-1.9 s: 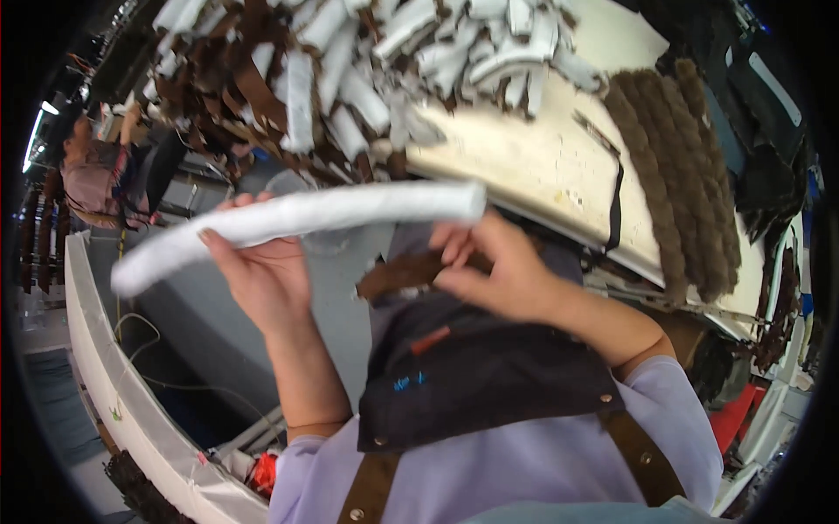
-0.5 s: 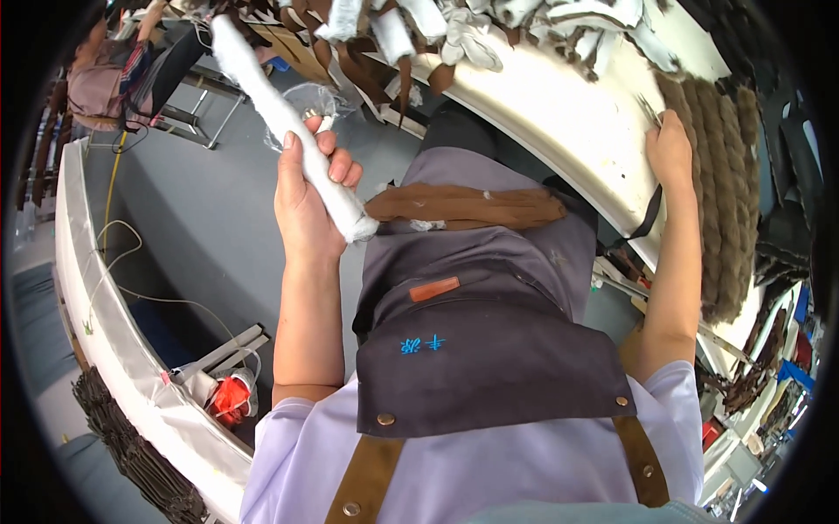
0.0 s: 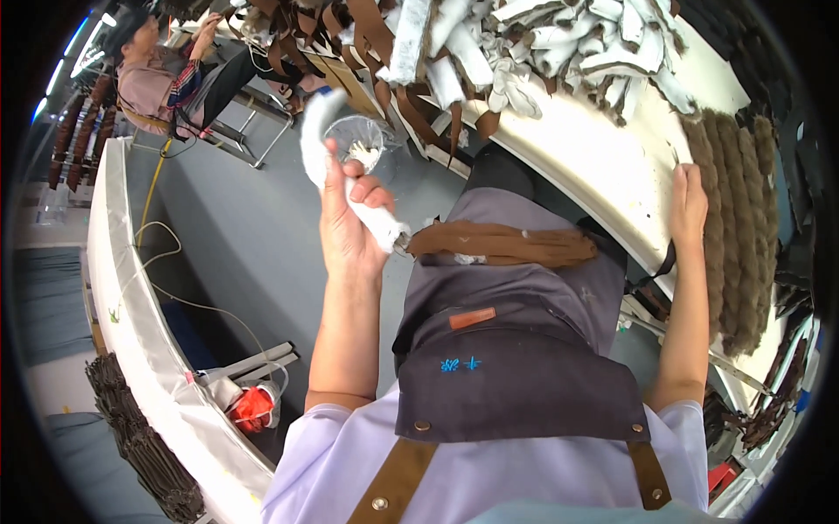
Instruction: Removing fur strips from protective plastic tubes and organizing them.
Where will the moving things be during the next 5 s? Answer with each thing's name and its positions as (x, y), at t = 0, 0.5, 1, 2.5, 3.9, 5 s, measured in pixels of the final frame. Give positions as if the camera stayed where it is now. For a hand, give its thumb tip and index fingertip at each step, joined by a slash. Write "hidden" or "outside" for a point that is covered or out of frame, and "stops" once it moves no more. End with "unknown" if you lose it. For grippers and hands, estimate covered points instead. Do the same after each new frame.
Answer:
white padded inside-out fur tube: (334, 181) (302, 144) (321, 161) (380, 161) (399, 182) (425, 178)
red-handled thread snips: (678, 161) (499, 232) (490, 239) (520, 240) (516, 262) (651, 180)
left hand: (322, 166)/(334, 141) (298, 150)/(324, 113) (316, 167)/(365, 149) (373, 145)/(412, 167) (404, 162)/(438, 187) (518, 201)/(518, 195)
right hand: (681, 170)/(681, 170) (482, 256)/(484, 249) (467, 257)/(474, 248) (494, 258)/(503, 243) (499, 265)/(515, 262) (645, 171)/(657, 157)

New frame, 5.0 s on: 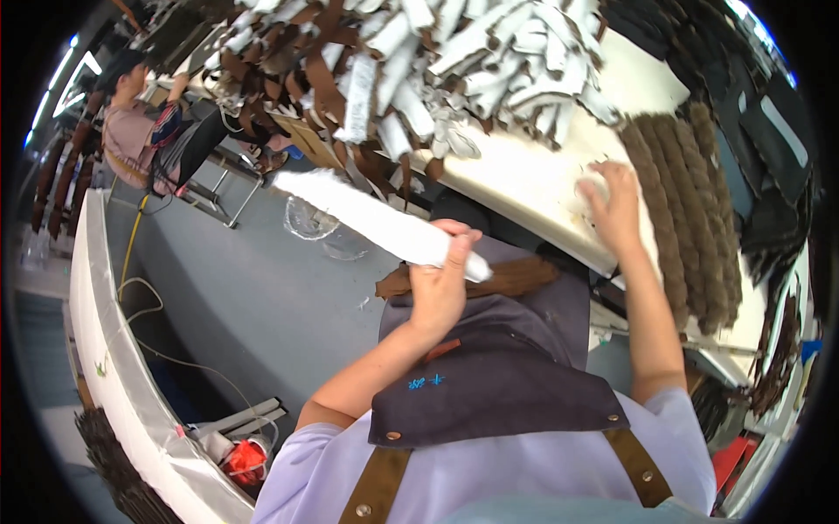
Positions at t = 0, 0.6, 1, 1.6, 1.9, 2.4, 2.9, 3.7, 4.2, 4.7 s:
white padded inside-out fur tube: (380, 225) (418, 232) (432, 239) (569, 235) (597, 244) (584, 230) (587, 223) (570, 224) (619, 209) hidden
red-handled thread snips: (593, 191) (614, 177) stops
left hand: (463, 234)/(465, 229) (316, 194)/(337, 166) (336, 244)/(357, 158) (424, 244)/(423, 246) (483, 282)/(485, 294) (481, 274)/(489, 280) (518, 305)/(513, 313) (496, 286)/(503, 292) (400, 239)/(408, 255) (458, 228)/(452, 244)
right hand: (585, 185)/(596, 169) (552, 287)/(545, 282) (541, 291)/(535, 288) (676, 235)/(675, 229) (686, 190)/(676, 192) (672, 177)/(663, 180) (635, 138)/(636, 145) (657, 144)/(648, 150) (712, 208)/(694, 201) unknown

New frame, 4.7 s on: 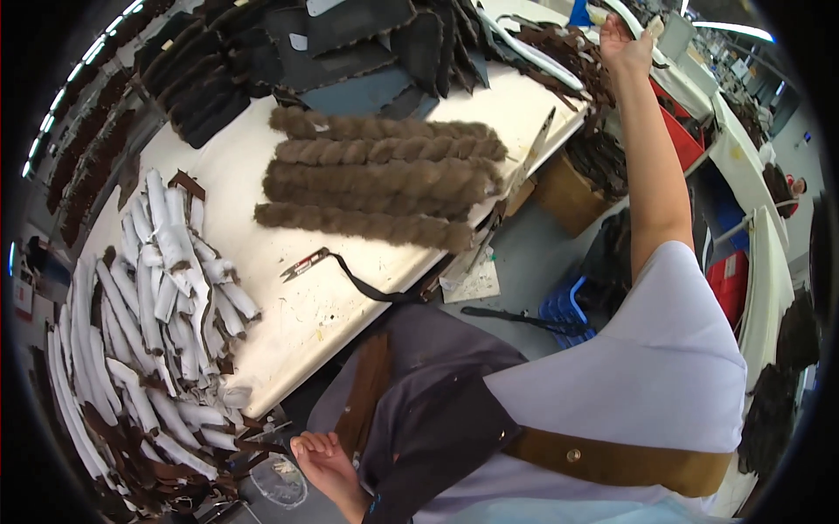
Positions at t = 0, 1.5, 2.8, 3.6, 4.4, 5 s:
red-handled thread snips: (304, 265) (304, 265) (304, 265) (304, 265) (319, 413) (329, 471)
white-lined fur tube with brown ribbon: hidden (89, 370) (280, 410) (305, 468) (283, 499) (276, 507)
left hand: (297, 447)/(310, 452) (107, 385)/(97, 386) (273, 497)/(248, 481) (286, 462)/(295, 444) (247, 499)/(256, 486) (244, 501)/(260, 493)
right hand: (645, 30)/(618, 18) (390, 218)/(388, 217) (349, 249)/(341, 259) (325, 454)/(318, 447) (325, 401)/(333, 404) (333, 472)/(352, 472)

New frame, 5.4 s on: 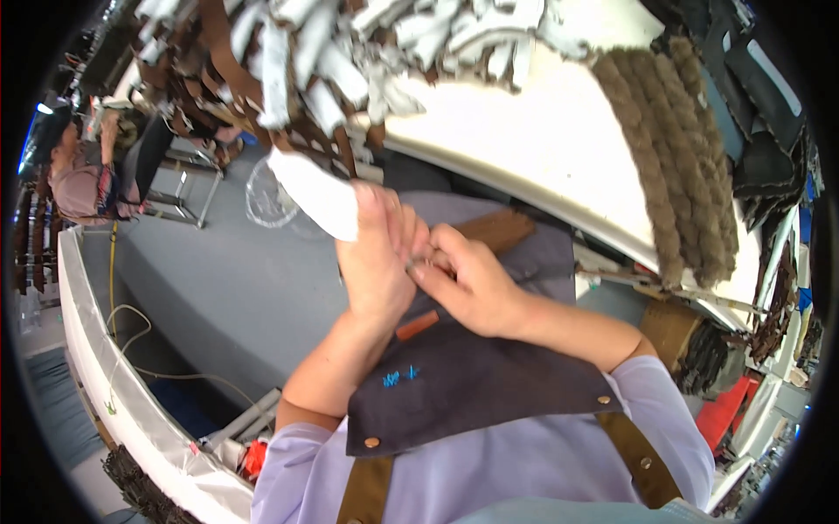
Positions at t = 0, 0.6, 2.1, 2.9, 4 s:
red-handled thread snips: (433, 261) (431, 267) (437, 247) (442, 257) (407, 237)
white-lined fur tube with brown ribbon: (338, 210) (354, 223) (368, 197) (363, 205) (316, 206)
left hand: (360, 185)/(383, 220) (370, 203)/(397, 226) (371, 178)/(394, 202) (365, 179)/(389, 206) (275, 165)/(317, 180)
right hand: (419, 270)/(429, 261) (419, 269)/(431, 254) (427, 257)/(437, 256) (434, 267)/(447, 263) (405, 250)/(417, 247)

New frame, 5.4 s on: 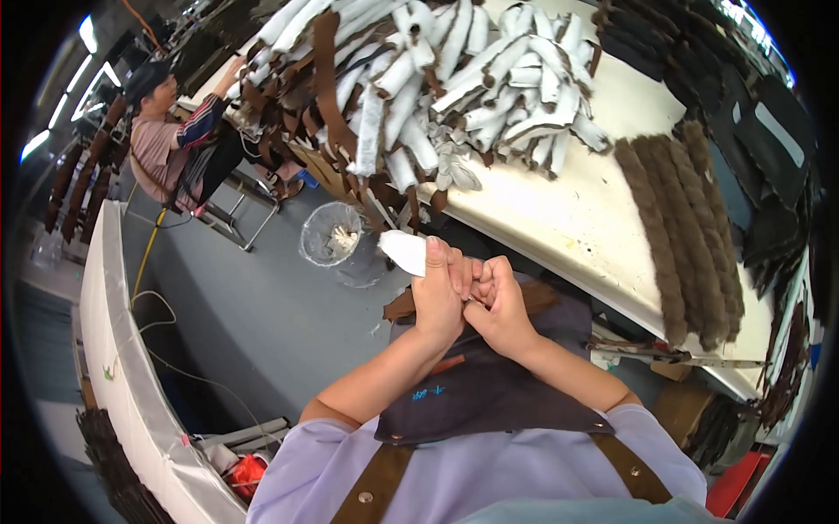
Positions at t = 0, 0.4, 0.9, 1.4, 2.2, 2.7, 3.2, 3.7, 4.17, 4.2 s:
red-handled thread snips: (476, 301) (536, 253) (595, 201) stops
white-lined fur tube with brown ribbon: (419, 258) (394, 249) (443, 256) (521, 251) (596, 250) (620, 266) (590, 238) (531, 263) (567, 250) (565, 251)
left hand: (425, 236)/(448, 262) (406, 227)/(424, 244) (485, 246)/(495, 241) (362, 222)/(385, 226) (435, 291)/(434, 340) (525, 340)/(508, 338) (492, 374)/(467, 389) (420, 312)/(426, 288) (509, 310)/(498, 320) (512, 311)/(500, 327)
right hand: (463, 298)/(480, 280) (527, 254)/(534, 240) (507, 262)/(504, 245) (653, 239)/(645, 241) (669, 138)/(669, 158) (682, 157)/(676, 169) (641, 127)/(639, 133) (628, 150)/(626, 173) (598, 179)/(596, 194) (598, 173)/(598, 190)

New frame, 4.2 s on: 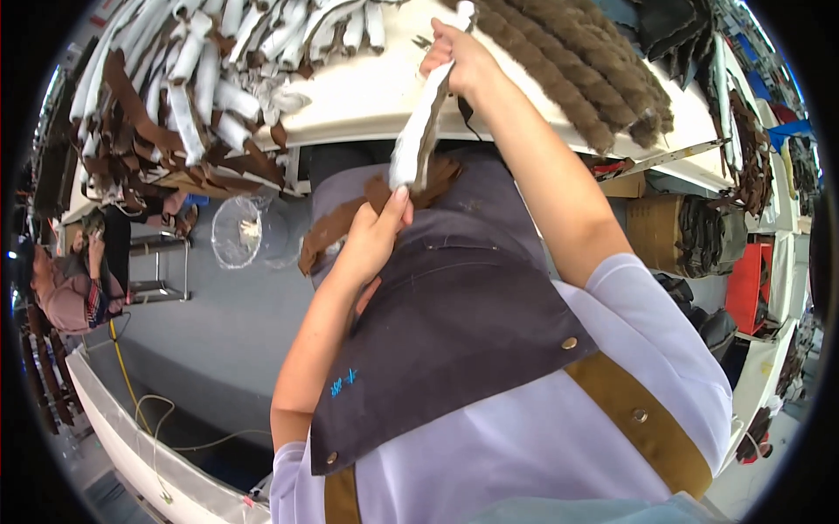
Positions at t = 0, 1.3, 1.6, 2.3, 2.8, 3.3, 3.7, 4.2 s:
white-lined fur tube with brown ribbon: (427, 111) (378, 147) (376, 155) (312, 266) (336, 269) (332, 246) (334, 231) (335, 236)
left hand: (400, 196)/(400, 220) (230, 377)/(253, 402) (310, 246)/(284, 225) (228, 182)/(234, 205) (214, 192)/(221, 207) (262, 240)/(239, 230) (293, 183)/(276, 196) (249, 201)/(238, 212)
right hand: (432, 27)/(438, 41) (423, 31)/(406, 45) (421, 51)/(404, 71) (246, 277)/(257, 282) (307, 315)/(330, 316) (327, 269)/(334, 275) (284, 236)/(291, 239) (403, 279)/(413, 286)

